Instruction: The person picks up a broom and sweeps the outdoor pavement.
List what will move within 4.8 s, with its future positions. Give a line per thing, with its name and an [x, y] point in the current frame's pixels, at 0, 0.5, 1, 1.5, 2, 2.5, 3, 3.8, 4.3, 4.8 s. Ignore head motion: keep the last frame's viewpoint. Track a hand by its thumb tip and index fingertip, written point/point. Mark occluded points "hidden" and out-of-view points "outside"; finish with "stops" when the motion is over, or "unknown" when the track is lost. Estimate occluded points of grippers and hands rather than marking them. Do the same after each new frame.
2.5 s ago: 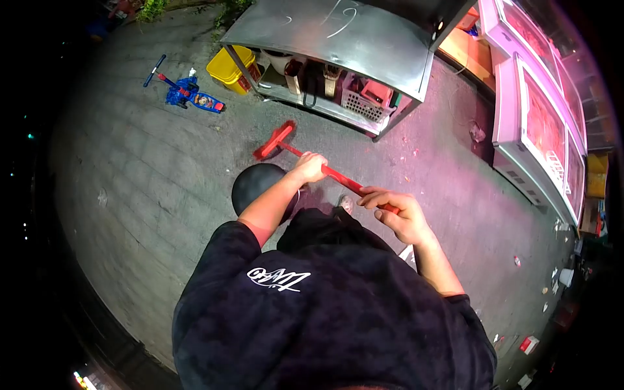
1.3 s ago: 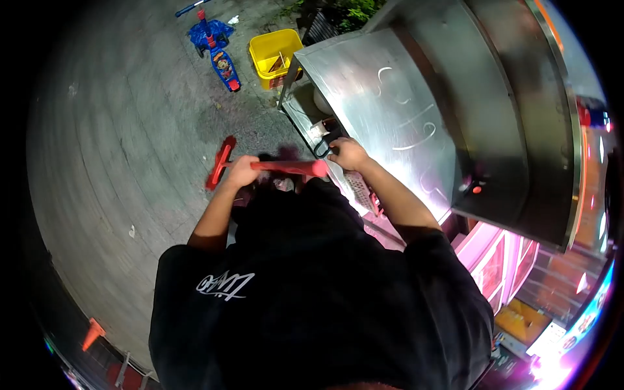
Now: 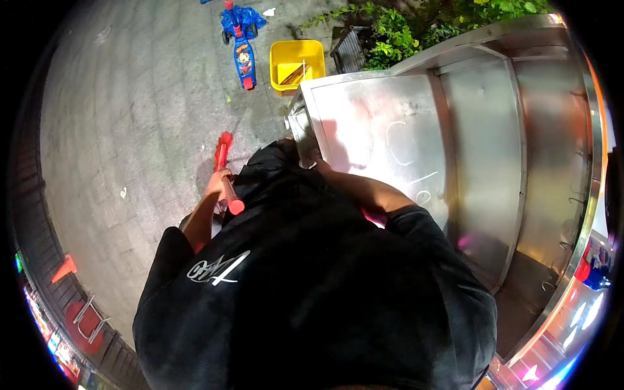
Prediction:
red broom: [225, 178] [202, 177] [199, 173] [220, 191] [282, 294] [293, 304] [285, 254] [239, 302] [305, 327] [333, 314]
left hand: [232, 179]/[228, 180] [213, 173]/[209, 176] [206, 174]/[200, 178] [219, 192]/[216, 190] [274, 264]/[273, 259] [287, 301]/[286, 298] [284, 246]/[286, 241] [220, 317]/[221, 314] [292, 328]/[293, 326] [327, 307]/[329, 305]
right hand: [305, 169]/[309, 169] [316, 180]/[317, 176] [304, 210]/[308, 210] [300, 227]/[303, 226] [326, 366]/[306, 358] [300, 363]/[301, 357] [271, 292]/[270, 295] [199, 343]/[197, 345] [256, 350]/[252, 350] [301, 339]/[298, 339]

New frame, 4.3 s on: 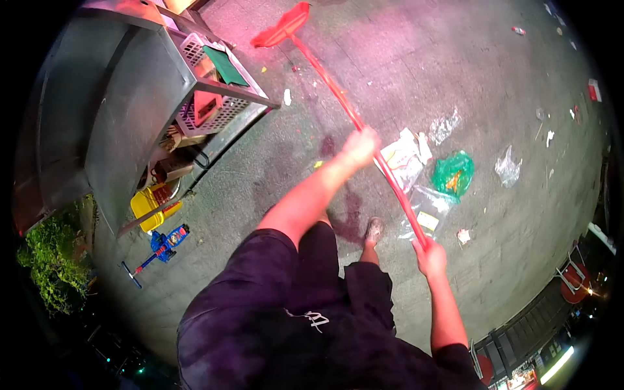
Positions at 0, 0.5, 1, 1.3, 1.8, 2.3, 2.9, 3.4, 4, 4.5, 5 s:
red broom: [359, 125] [296, 82] [305, 78] [408, 102] [550, 168] outside hidden outside outside outside outside
small white paper scrap: [287, 97] [287, 97] [287, 97] [316, 77] [336, 142] [336, 142] hidden hidden hidden hidden hidden
left hand: [372, 150]/[370, 147] [308, 92]/[307, 87] [322, 93]/[311, 90] [412, 110]/[397, 110] [504, 161]/[491, 153] [334, 32]/[331, 33] outside outside outside outside outside
right hand: [415, 242]/[422, 245] [341, 150]/[353, 153] [379, 147]/[378, 122] [515, 171]/[506, 147] unknown

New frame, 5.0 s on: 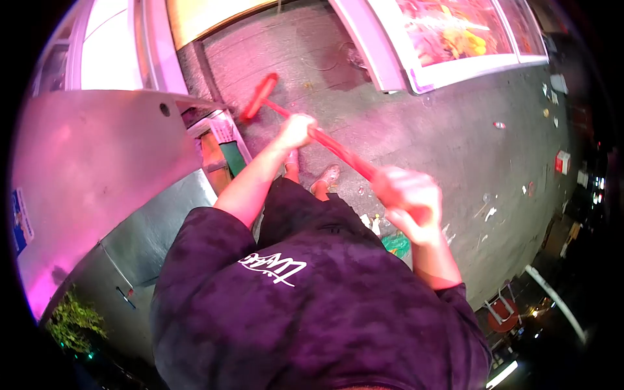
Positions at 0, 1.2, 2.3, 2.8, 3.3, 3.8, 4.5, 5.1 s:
red broom: [317, 135] [372, 130] [462, 191] [468, 190] [518, 250] [495, 209] [466, 238] [415, 294]
left hand: [323, 133]/[311, 133] [354, 131]/[345, 130] [427, 173]/[421, 164] [435, 171]/[433, 167] [444, 207]/[449, 198] [450, 193]/[457, 188] [433, 216]/[434, 215] [366, 271]/[371, 269]
right hand: [384, 212]/[398, 211] [426, 189]/[439, 190] [499, 272]/[501, 272] [496, 237]/[496, 243] [513, 270]/[509, 273] [538, 283]/[530, 271] [489, 288]/[478, 298] [471, 356]/[451, 348]

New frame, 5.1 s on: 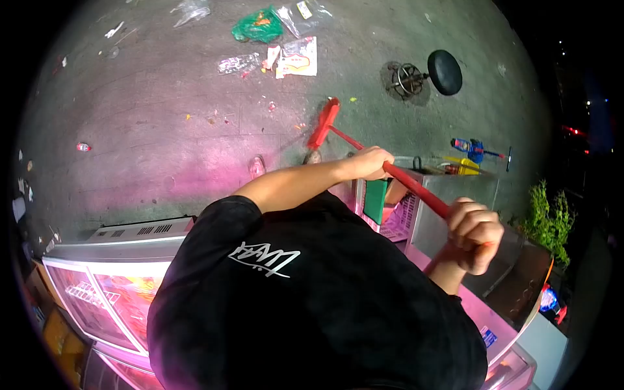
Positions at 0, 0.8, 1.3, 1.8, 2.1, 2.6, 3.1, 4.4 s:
red broom: [388, 167] [352, 153] [284, 146] [437, 155] [450, 129] [409, 132] [487, 123] outside
small white paper scrap: hidden [336, 100] [336, 100] [336, 100] [336, 100] [416, 79] [489, 65] hidden
left hand: [387, 167]/[380, 161] [337, 158]/[337, 155] [281, 152]/[278, 151] [413, 158]/[411, 155] [438, 142]/[434, 142] [378, 137]/[371, 135] [461, 128]/[460, 125] [370, 9]/[363, 10]
right hand: [484, 250]/[467, 239] [456, 205]/[448, 211] [360, 167]/[354, 177] [522, 246]/[510, 232] [480, 153]/[479, 158] [466, 157]/[462, 163] [537, 159]/[532, 159] outside

